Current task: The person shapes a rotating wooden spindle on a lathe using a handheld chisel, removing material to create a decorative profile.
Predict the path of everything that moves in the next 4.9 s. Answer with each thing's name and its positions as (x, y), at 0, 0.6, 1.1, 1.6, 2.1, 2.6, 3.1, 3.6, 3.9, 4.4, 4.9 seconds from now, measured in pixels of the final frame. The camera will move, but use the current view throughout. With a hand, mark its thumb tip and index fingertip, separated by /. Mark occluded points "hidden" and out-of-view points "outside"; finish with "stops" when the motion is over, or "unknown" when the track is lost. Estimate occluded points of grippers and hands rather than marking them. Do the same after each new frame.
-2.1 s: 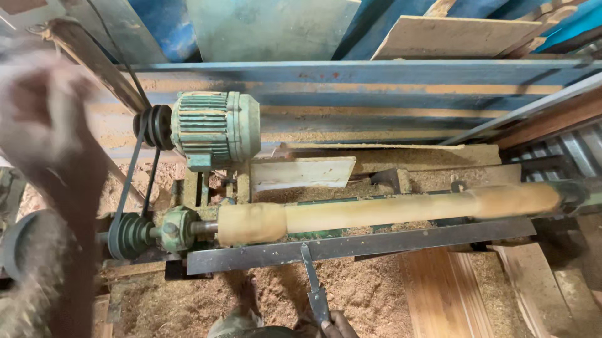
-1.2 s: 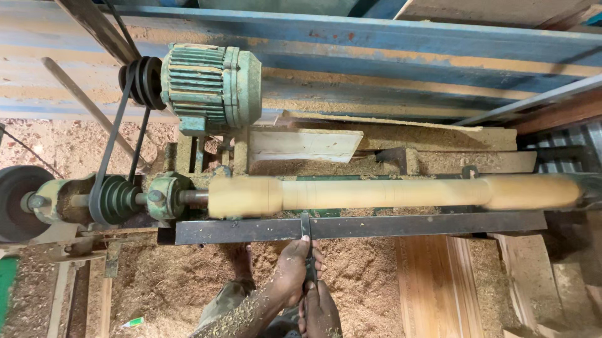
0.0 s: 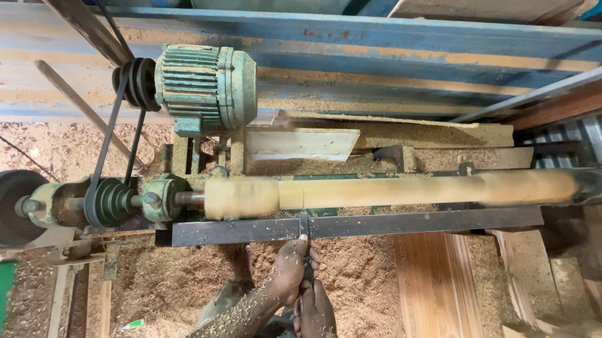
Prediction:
right hand: (307, 281)/(297, 293) (310, 280)/(301, 292) (303, 284)/(293, 291) (308, 281)/(298, 293) (311, 279)/(303, 293) (303, 282)/(293, 291) (304, 283)/(292, 293) (313, 274)/(307, 282) (313, 273)/(307, 281) (310, 280)/(299, 293) (310, 286)/(302, 294)

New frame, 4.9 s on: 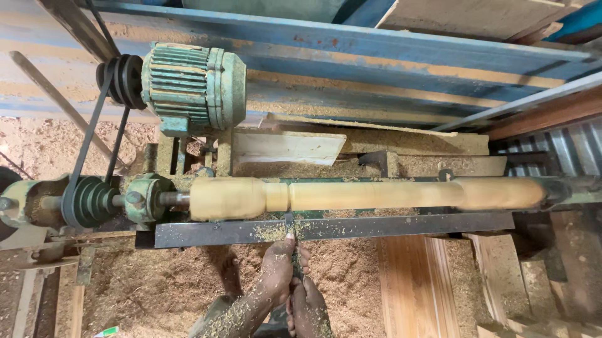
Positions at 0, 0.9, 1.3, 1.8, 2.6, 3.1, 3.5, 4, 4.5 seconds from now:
metal woodturning chisel: (295, 262) (308, 275) (289, 276) (283, 273) (285, 277) (291, 272) (282, 273) stops
left hand: (290, 239)/(303, 249) (301, 249)/(313, 255) (282, 249)/(294, 254) (276, 246)/(288, 254) (278, 247)/(288, 255) (280, 243)/(290, 253) (277, 244)/(289, 254) (277, 247)/(288, 257) (278, 245)/(289, 264)
right hand: (296, 282)/(289, 290) (310, 290)/(301, 299) (289, 292)/(281, 305) (285, 290)/(271, 293) (284, 289)/(274, 294) (295, 287)/(288, 298) (282, 290)/(272, 298) (285, 290)/(275, 303) (279, 287)/(270, 300)

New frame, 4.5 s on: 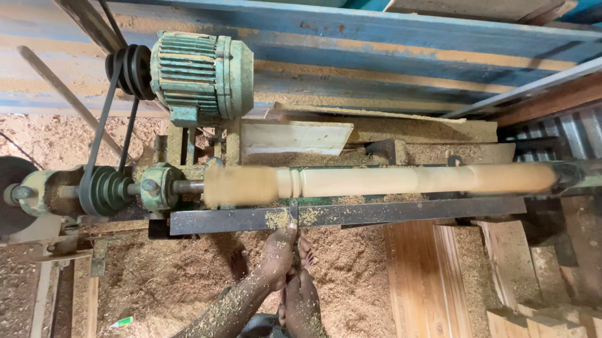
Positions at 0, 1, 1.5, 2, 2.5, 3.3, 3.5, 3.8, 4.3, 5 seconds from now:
metal woodturning chisel: (295, 252) (298, 249) (299, 248) (300, 250) (295, 251) (297, 253) (297, 254) (298, 261) (376, 277) (410, 247)
left hand: (291, 226)/(302, 245) (290, 227)/(301, 234) (292, 224)/(304, 236) (292, 227)/(303, 234) (291, 231)/(299, 234) (294, 228)/(305, 238) (293, 230)/(304, 240) (294, 230)/(306, 242) (318, 240)/(343, 256) (405, 225)/(413, 232)
right hand: (294, 267)/(285, 279) (301, 267)/(293, 282) (300, 268)/(292, 275) (302, 267)/(294, 277) (298, 268)/(289, 278) (298, 269)/(295, 264) (298, 272)/(302, 261) (299, 273)/(288, 282) (378, 305)/(380, 302) (411, 261)/(401, 273)

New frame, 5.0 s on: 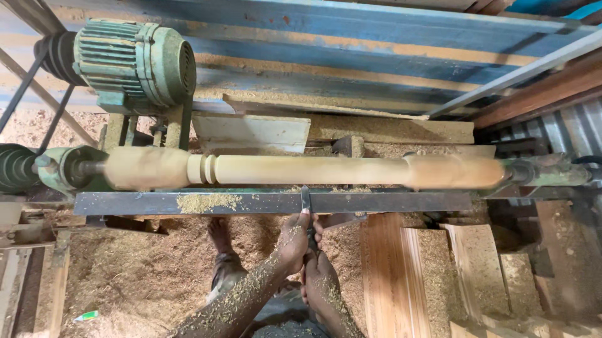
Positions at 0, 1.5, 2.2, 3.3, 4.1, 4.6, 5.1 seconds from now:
right hand: (311, 253)/(303, 266) (315, 249)/(306, 257) (311, 252)/(307, 252) (307, 252)/(300, 261) (317, 259)/(316, 252) (320, 250)/(317, 248) (308, 256)/(306, 261)

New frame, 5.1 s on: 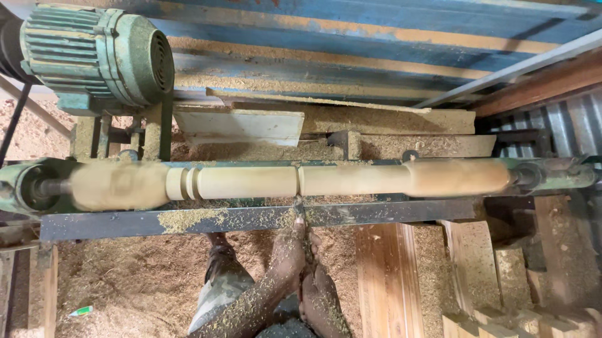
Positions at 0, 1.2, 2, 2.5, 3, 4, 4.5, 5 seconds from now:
metal woodturning chisel: (307, 246) (294, 249) (296, 249) (295, 248) (293, 250) (292, 251) (294, 248) (292, 245)
left hand: (302, 227)/(315, 239) (286, 221)/(299, 235) (290, 221)/(301, 233) (285, 223)/(299, 235) (288, 224)/(300, 239) (285, 223)/(299, 236) stops
right hand: (301, 272)/(300, 276) (290, 271)/(284, 281) (300, 273)/(293, 276) (293, 274)/(286, 274) (290, 272)/(279, 281) (289, 276)/(281, 278) (290, 277)/(283, 283) (295, 277)/(290, 279)

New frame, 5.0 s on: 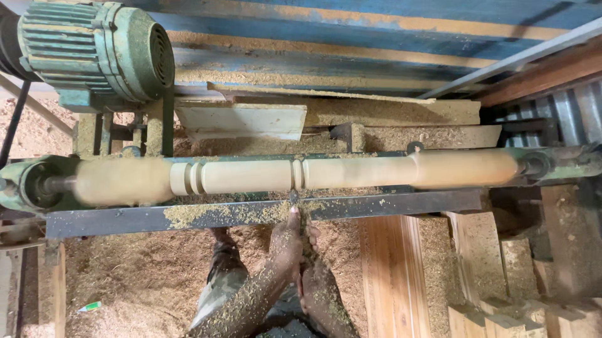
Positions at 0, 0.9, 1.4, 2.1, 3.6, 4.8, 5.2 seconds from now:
metal woodturning chisel: (302, 240) (304, 246) (303, 250) (327, 260) (334, 252) stops
left hand: (296, 215)/(314, 230) (293, 221)/(311, 237) (296, 224)/(306, 234) (322, 235)/(339, 243) (326, 227)/(338, 237) (325, 228)/(341, 242) (325, 229)/(335, 236)
right hand: (305, 272)/(300, 274) (308, 267)/(296, 277) (300, 276)/(294, 277) (332, 283)/(321, 289) (337, 273)/(328, 278) (335, 272)/(319, 281) (335, 270)/(323, 287)

